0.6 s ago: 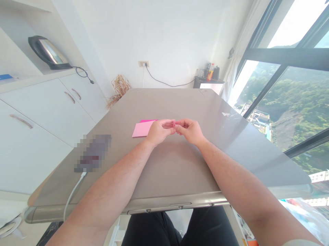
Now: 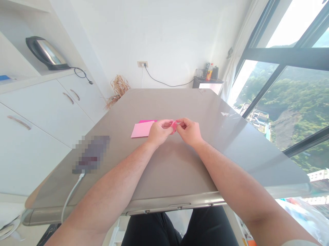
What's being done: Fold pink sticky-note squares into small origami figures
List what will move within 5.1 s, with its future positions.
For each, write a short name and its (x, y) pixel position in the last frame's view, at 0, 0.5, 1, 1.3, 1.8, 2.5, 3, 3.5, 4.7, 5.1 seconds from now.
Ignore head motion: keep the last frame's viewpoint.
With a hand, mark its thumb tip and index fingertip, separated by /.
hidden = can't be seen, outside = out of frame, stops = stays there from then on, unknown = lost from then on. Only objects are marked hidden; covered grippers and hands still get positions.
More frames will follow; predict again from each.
folded pink origami paper: (174, 126) (173, 124) (175, 123) (174, 122) (175, 120) (176, 119) (177, 119) (176, 121) stops
right hand: (178, 126)/(175, 124) (175, 125)/(175, 125) (176, 124)/(176, 126) (175, 122)/(176, 125) (176, 121)/(178, 123) (175, 118)/(179, 120) (177, 118)/(181, 122) (179, 120)/(177, 121) (176, 122)/(175, 123) (175, 122)/(175, 122)

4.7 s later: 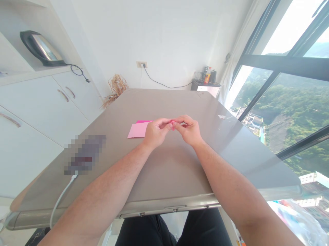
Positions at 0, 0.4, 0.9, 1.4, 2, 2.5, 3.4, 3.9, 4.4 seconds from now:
left hand: (174, 124)/(174, 122) (173, 124)/(173, 123) (173, 124)/(173, 126) (173, 123)/(172, 124) (173, 123)/(172, 123) (176, 126)/(174, 123) (176, 130)/(173, 131) (173, 131)/(172, 132) (173, 125)/(169, 128)
right hand: (173, 123)/(173, 124) (172, 124)/(173, 124) (172, 125)/(173, 125) (172, 125)/(174, 126) (172, 125)/(174, 127) (174, 123)/(176, 125) (173, 125)/(174, 127) (174, 125)/(174, 125) (171, 127)/(176, 131)

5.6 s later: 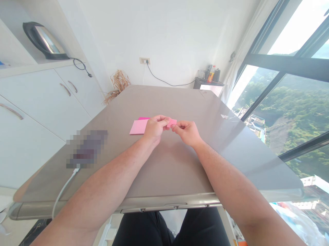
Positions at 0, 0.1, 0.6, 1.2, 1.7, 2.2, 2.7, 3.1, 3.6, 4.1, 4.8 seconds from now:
folded pink origami paper: (172, 123) (173, 123) (172, 123) (174, 125) (173, 126) (175, 126) (178, 123) (176, 121) (174, 124) (172, 142) (171, 128)
left hand: (172, 120)/(170, 122) (172, 120)/(170, 122) (171, 119)/(171, 122) (174, 127)/(175, 125) (177, 129)/(176, 122) (176, 128)/(176, 123) (175, 129)/(177, 118) (174, 127)/(175, 118) (173, 122)/(175, 118) (172, 127)/(172, 127) (173, 128)/(172, 128)
right hand: (172, 126)/(176, 133) (173, 126)/(178, 133) (173, 128)/(175, 133) (175, 125)/(178, 129) (175, 125)/(176, 128) (179, 123)/(179, 126) (181, 120)/(183, 125) (179, 121)/(179, 117) (175, 123)/(174, 124) (176, 126)/(177, 129) (175, 127)/(175, 127)

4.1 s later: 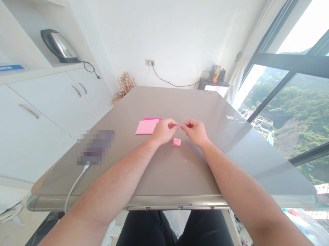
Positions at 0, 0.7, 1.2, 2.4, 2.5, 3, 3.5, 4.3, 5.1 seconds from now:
folded pink origami paper: (177, 142) (177, 128) (179, 130) (179, 120) (179, 120) (179, 118) (177, 119) (181, 123) (184, 123)
left hand: (177, 127)/(177, 128) (179, 128)/(177, 128) (179, 129)/(179, 130) (177, 117)/(173, 119) (176, 117)/(173, 119) (174, 115)/(170, 116) (173, 114)/(169, 115) (178, 121)/(176, 121) (179, 121)/(183, 117)
right hand: (182, 126)/(183, 129) (181, 127)/(180, 128) (182, 129)/(183, 130) (186, 118)/(187, 121) (186, 118)/(187, 121) (188, 117)/(189, 120) (184, 121)/(187, 124) (181, 124)/(183, 122) (184, 122)/(184, 123)

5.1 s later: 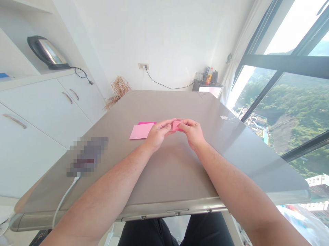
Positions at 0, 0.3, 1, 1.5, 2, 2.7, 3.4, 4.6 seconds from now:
folded pink origami paper: (177, 126) (178, 124) (178, 125) (177, 124) (177, 124) (176, 124) (177, 125) (170, 122)
left hand: (172, 124)/(177, 120) (174, 126)/(178, 120) (176, 126)/(179, 119) (175, 126)/(178, 118) (177, 126)/(179, 118) (178, 128)/(180, 120) (179, 129)/(179, 119) (165, 116)/(172, 120)

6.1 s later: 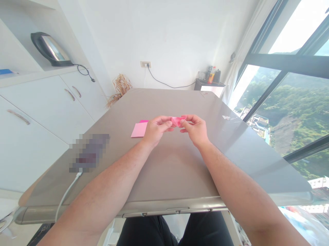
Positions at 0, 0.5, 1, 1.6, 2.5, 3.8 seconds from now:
folded pink origami paper: (177, 122) (176, 125) (176, 127) stops
left hand: (173, 121)/(173, 119) (177, 123)/(175, 124) (177, 127)/(176, 129) (179, 129)/(176, 130) (173, 127)/(174, 122) (177, 130)/(178, 132)
right hand: (180, 120)/(181, 119) (177, 122)/(179, 122) (176, 125)/(176, 126) (174, 127)/(177, 129) (176, 128)/(178, 131) (179, 128)/(178, 132)

